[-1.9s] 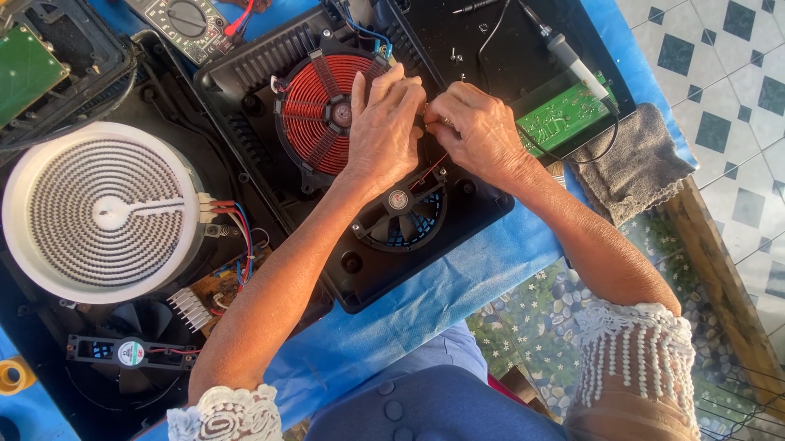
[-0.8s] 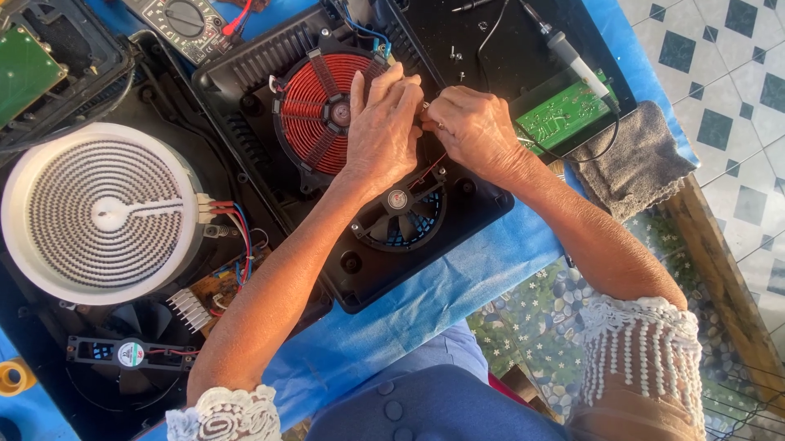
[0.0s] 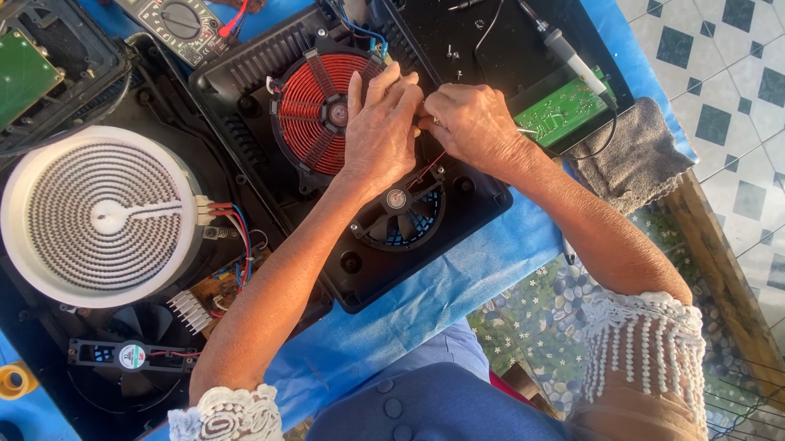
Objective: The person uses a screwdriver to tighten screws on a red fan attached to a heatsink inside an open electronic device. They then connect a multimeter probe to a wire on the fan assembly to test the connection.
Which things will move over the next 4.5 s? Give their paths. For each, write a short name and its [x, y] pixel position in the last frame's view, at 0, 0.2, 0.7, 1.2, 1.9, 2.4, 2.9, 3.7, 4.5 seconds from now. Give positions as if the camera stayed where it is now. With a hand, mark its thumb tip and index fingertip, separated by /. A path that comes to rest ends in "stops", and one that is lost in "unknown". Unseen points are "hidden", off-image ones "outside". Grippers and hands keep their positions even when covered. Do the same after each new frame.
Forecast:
small clear screwdriver with brass cap: hidden hidden [453, 109] [447, 111] [440, 114] [438, 122] hidden hidden hidden
left hand: [412, 130]/[417, 104] [413, 129]/[418, 100] [410, 132]/[417, 98] [412, 131]/[417, 98] [410, 130]/[415, 87] [409, 129]/[416, 94] [412, 127]/[415, 103] [407, 135]/[418, 123] [409, 137]/[414, 117]

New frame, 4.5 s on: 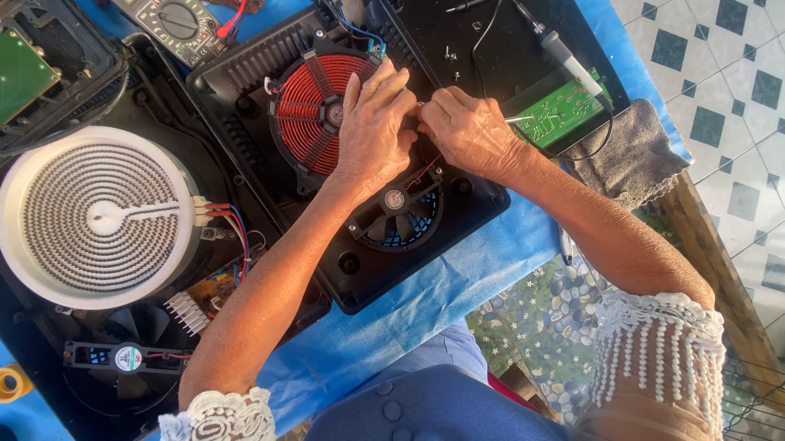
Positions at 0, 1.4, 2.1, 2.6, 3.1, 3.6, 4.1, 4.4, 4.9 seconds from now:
small clear screwdriver with brass cap: hidden hidden hidden hidden hidden [441, 118] [454, 100] [445, 107] [449, 96]
thin red fan wire: [433, 160] [433, 160] [437, 158] [441, 155] [438, 159] [446, 149] stops

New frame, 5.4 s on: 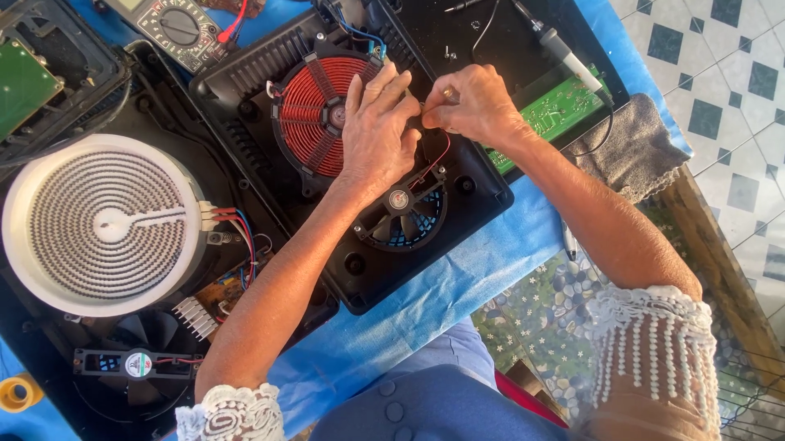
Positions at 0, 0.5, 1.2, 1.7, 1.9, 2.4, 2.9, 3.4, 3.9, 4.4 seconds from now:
small clear screwdriver with brass cap: [450, 94] [453, 94] [442, 98] [447, 97] [446, 97] [447, 94] [448, 95] [447, 95] [466, 78] [471, 110]
left hand: [408, 133]/[415, 115] [408, 136]/[416, 116] [411, 133]/[416, 116] [409, 133]/[415, 116] [411, 133]/[415, 117] [411, 132]/[414, 114] [413, 131]/[415, 114] [415, 133]/[416, 124] [415, 128]/[417, 128] [416, 126]/[414, 131]
right hand: [430, 124]/[429, 115] [428, 121]/[429, 116] [430, 122]/[430, 115] [425, 121]/[427, 115] [424, 122]/[427, 115] [425, 120]/[426, 113] [427, 120]/[427, 111] [424, 124]/[427, 116] [447, 94]/[442, 91] [458, 122]/[462, 111]

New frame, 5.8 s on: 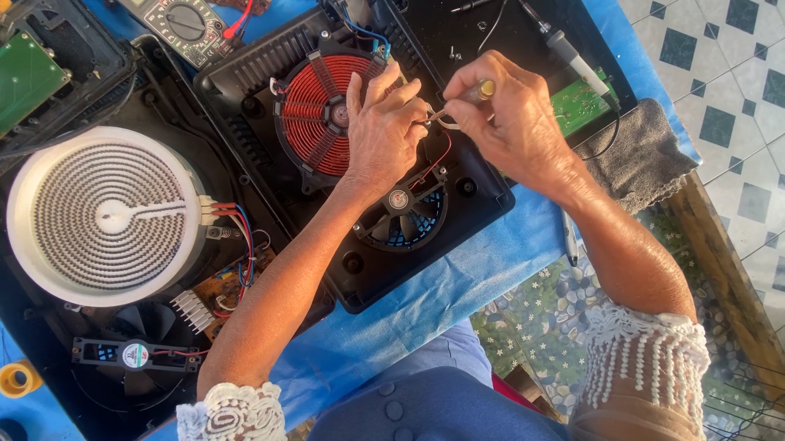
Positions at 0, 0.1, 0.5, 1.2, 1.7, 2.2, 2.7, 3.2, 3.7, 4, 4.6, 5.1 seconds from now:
small clear screwdriver with brass cap: [464, 100] [461, 102] [454, 107] [451, 114] [465, 87] [484, 81] [473, 83] [472, 88] [457, 112] [459, 114] [483, 106] [455, 111]
right hand: [449, 102]/[462, 100] [445, 103]/[459, 84] [437, 114]/[454, 99] [435, 122]/[445, 113] [450, 77]/[472, 62] [480, 71]/[508, 39] [462, 72]/[493, 50] [467, 82]/[486, 57] [444, 119]/[457, 97] [444, 122]/[457, 101] [479, 105]/[476, 93] [446, 118]/[443, 113]

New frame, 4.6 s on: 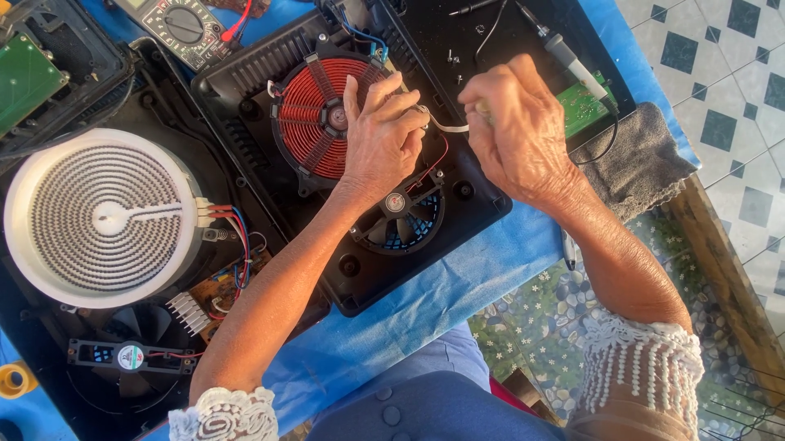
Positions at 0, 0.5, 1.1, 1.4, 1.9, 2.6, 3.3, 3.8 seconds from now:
small clear screwdriver with brass cap: [481, 110] [453, 114] [440, 111] [442, 107] [442, 101] [444, 114] [438, 129] [440, 126]
right hand: [476, 109]/[473, 97] [444, 121]/[441, 117] [434, 126]/[436, 121] [433, 127]/[431, 120] [429, 126]/[431, 120] [429, 132]/[431, 120] [441, 122]/[438, 117] [444, 125]/[439, 119]

